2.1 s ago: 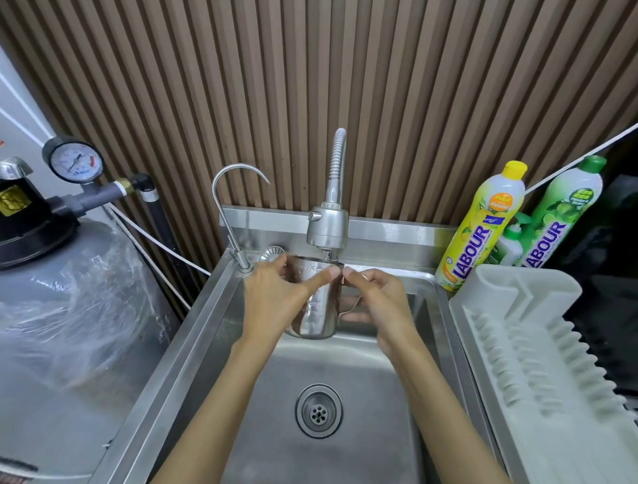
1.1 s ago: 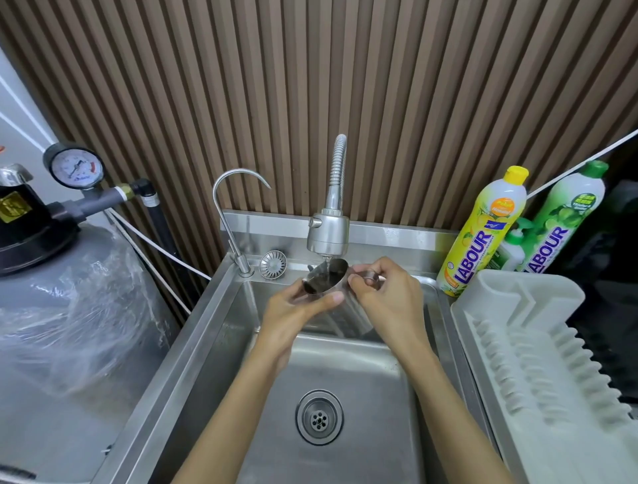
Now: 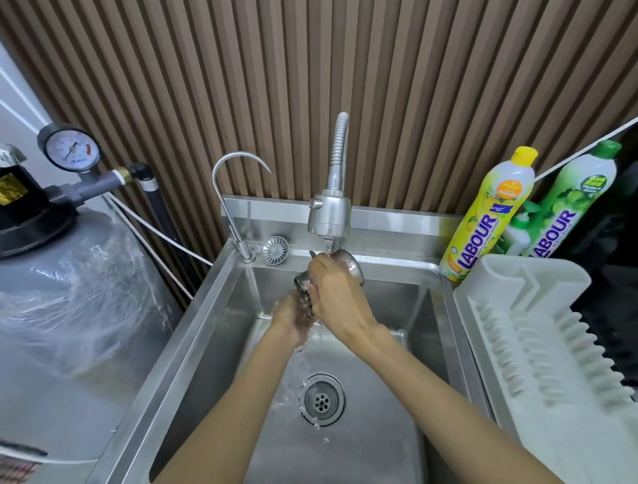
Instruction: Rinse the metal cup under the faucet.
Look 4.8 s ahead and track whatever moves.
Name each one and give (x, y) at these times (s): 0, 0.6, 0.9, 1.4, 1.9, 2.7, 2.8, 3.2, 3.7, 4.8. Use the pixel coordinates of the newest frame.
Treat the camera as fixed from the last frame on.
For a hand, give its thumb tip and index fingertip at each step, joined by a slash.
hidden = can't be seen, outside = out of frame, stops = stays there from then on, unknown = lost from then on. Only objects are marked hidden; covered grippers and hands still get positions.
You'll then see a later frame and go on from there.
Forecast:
stainless steel cup with handle: (334, 277) (332, 282) (331, 277) (330, 280) (324, 266) (319, 266) (320, 285) (325, 255) (329, 291) (340, 277)
left hand: (302, 289)/(310, 289) (322, 306)/(327, 297) (347, 305)/(319, 254) (342, 285)/(319, 263) (352, 275)/(312, 236) (344, 271)/(308, 235) (345, 263)/(308, 248) (344, 276)/(318, 240) (349, 272)/(320, 263) (350, 279)/(333, 259)
right hand: (320, 282)/(311, 274) (341, 273)/(340, 275) (358, 274)/(367, 283) (351, 256)/(361, 269) (353, 258)/(354, 271) (347, 264)/(346, 275) (349, 258)/(352, 273) (353, 249)/(363, 256) (355, 256)/(361, 272) (365, 247)/(375, 262)

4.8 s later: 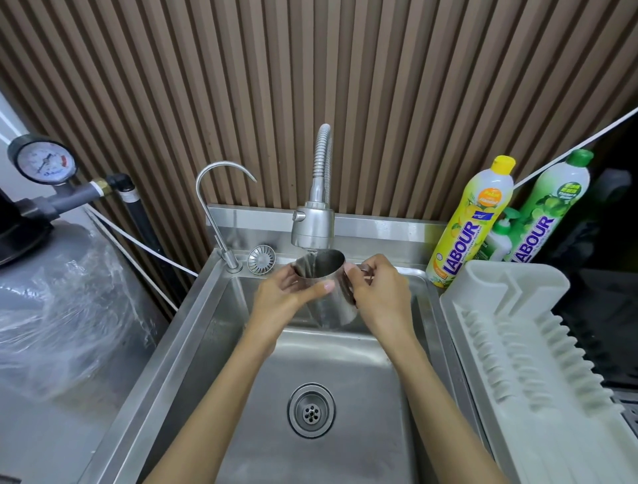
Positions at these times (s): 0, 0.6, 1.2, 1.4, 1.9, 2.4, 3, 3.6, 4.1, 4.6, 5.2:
stainless steel cup with handle: (325, 287) (305, 302) (303, 265) (299, 271) (312, 267) (301, 297) (300, 264) (320, 277) (297, 292) (313, 265) (310, 301)
left hand: (335, 290)/(318, 269) (330, 279)/(297, 279) (328, 285)/(299, 241) (333, 280)/(295, 253) (330, 292)/(311, 257) (328, 278)/(290, 260) (327, 282)/(295, 238) (336, 297)/(314, 267) (333, 269)/(284, 267) (328, 289)/(311, 252) (328, 275)/(306, 283)
right hand: (350, 258)/(360, 272) (335, 269)/(337, 288) (331, 270)/(341, 282) (328, 273)/(328, 286) (338, 263)/(348, 275) (330, 271)/(336, 288) (329, 273)/(337, 283) (342, 270)/(355, 283) (327, 268)/(331, 285) (339, 268)/(348, 279) (338, 268)/(346, 282)

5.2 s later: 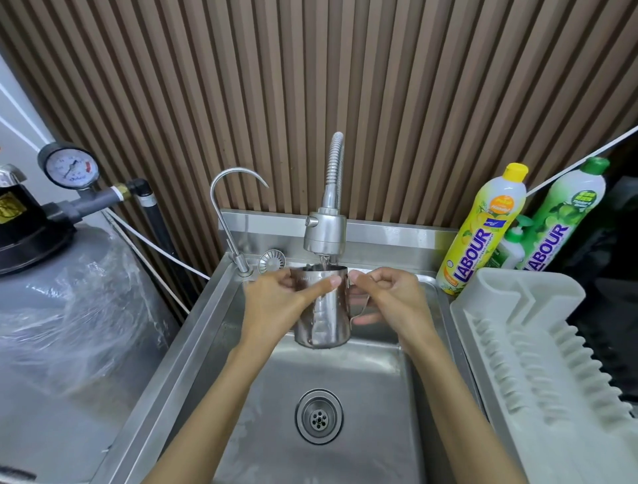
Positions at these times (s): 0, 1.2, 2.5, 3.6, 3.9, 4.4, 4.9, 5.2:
stainless steel cup with handle: (321, 305) (331, 282) (321, 277) (319, 280) (334, 302) (319, 273) (339, 291) (312, 263)
left hand: (339, 280)/(317, 288) (341, 301)/(328, 269) (341, 301)/(314, 253) (342, 291)/(305, 252) (347, 289)/(332, 281) (341, 291)/(306, 240) (337, 291)/(333, 278) (339, 280)/(311, 241)
right hand: (350, 273)/(357, 287) (352, 274)/(360, 282) (351, 284)/(362, 292) (350, 287)/(348, 297) (355, 271)/(365, 284) (345, 284)/(348, 294) (352, 260)/(364, 271) (339, 269)/(345, 279)

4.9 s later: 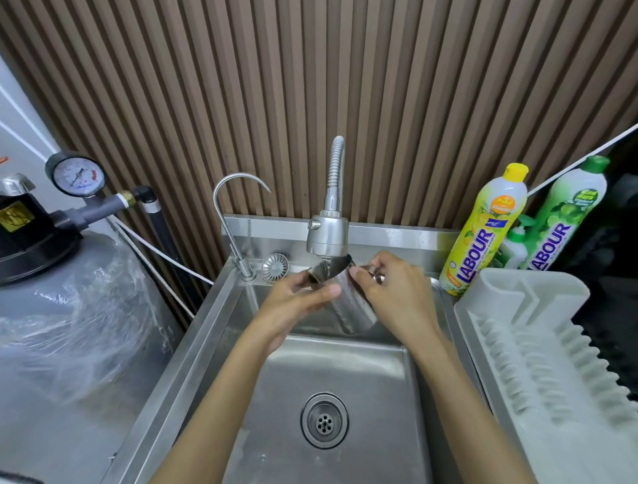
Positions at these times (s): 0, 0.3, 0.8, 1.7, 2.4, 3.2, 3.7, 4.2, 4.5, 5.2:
stainless steel cup with handle: (342, 293) (315, 266) (342, 291) (341, 286) (348, 302) (343, 308) (316, 272) (345, 285) (316, 271) (322, 266)
left hand: (341, 293)/(336, 280) (342, 282)/(313, 244) (343, 301)/(335, 277) (349, 299)/(337, 271) (357, 305)/(341, 293) (351, 305)/(331, 288) (350, 283)/(316, 246) (348, 297)/(339, 269) (347, 284)/(319, 246) (338, 287)/(312, 247)
right hand: (354, 262)/(367, 273) (342, 271)/(348, 281) (355, 272)/(368, 282) (359, 269)/(367, 278) (361, 277)/(373, 288) (356, 281)/(373, 294) (343, 279)/(349, 288) (363, 267)/(375, 279) (347, 272)/(355, 283) (351, 267)/(361, 273)

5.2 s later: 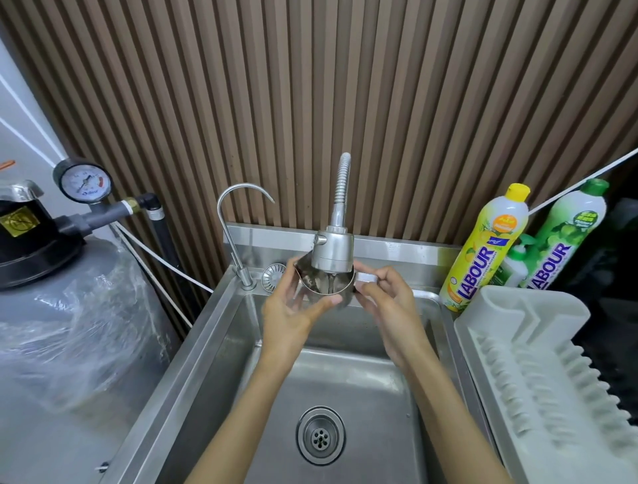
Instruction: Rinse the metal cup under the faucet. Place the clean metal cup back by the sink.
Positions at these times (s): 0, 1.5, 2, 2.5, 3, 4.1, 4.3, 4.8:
stainless steel cup with handle: (326, 280) (346, 307) (309, 308) (337, 300) (446, 308) (575, 391) (569, 390) (569, 390)
left hand: (341, 302)/(316, 260) (348, 323)/(339, 293) (319, 288)/(312, 279) (312, 297)/(334, 315) (454, 339)/(438, 313) (561, 386)/(580, 365) outside outside
right hand: (355, 282)/(365, 289) (361, 288)/(371, 302) (333, 291)/(343, 299) (332, 324)/(314, 313) (444, 317)/(479, 277) (578, 416)/(608, 369) outside outside

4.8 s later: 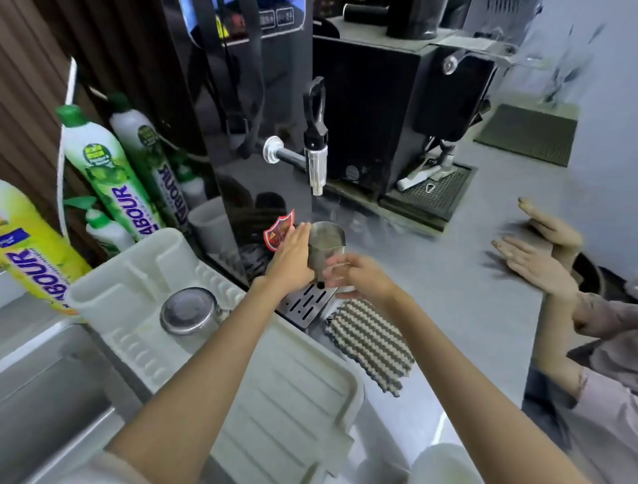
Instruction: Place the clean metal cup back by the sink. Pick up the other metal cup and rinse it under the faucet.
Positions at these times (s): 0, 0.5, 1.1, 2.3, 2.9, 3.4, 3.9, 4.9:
stainless steel pitcher cup with handle: (325, 250) (329, 256) (207, 304) outside outside outside outside outside
left hand: (308, 267)/(306, 222) (333, 308)/(332, 276) (234, 319)/(195, 278) outside outside outside outside outside
right hand: (331, 272)/(325, 264) (324, 270)/(314, 280) (240, 298)/(235, 312) outside outside outside outside outside

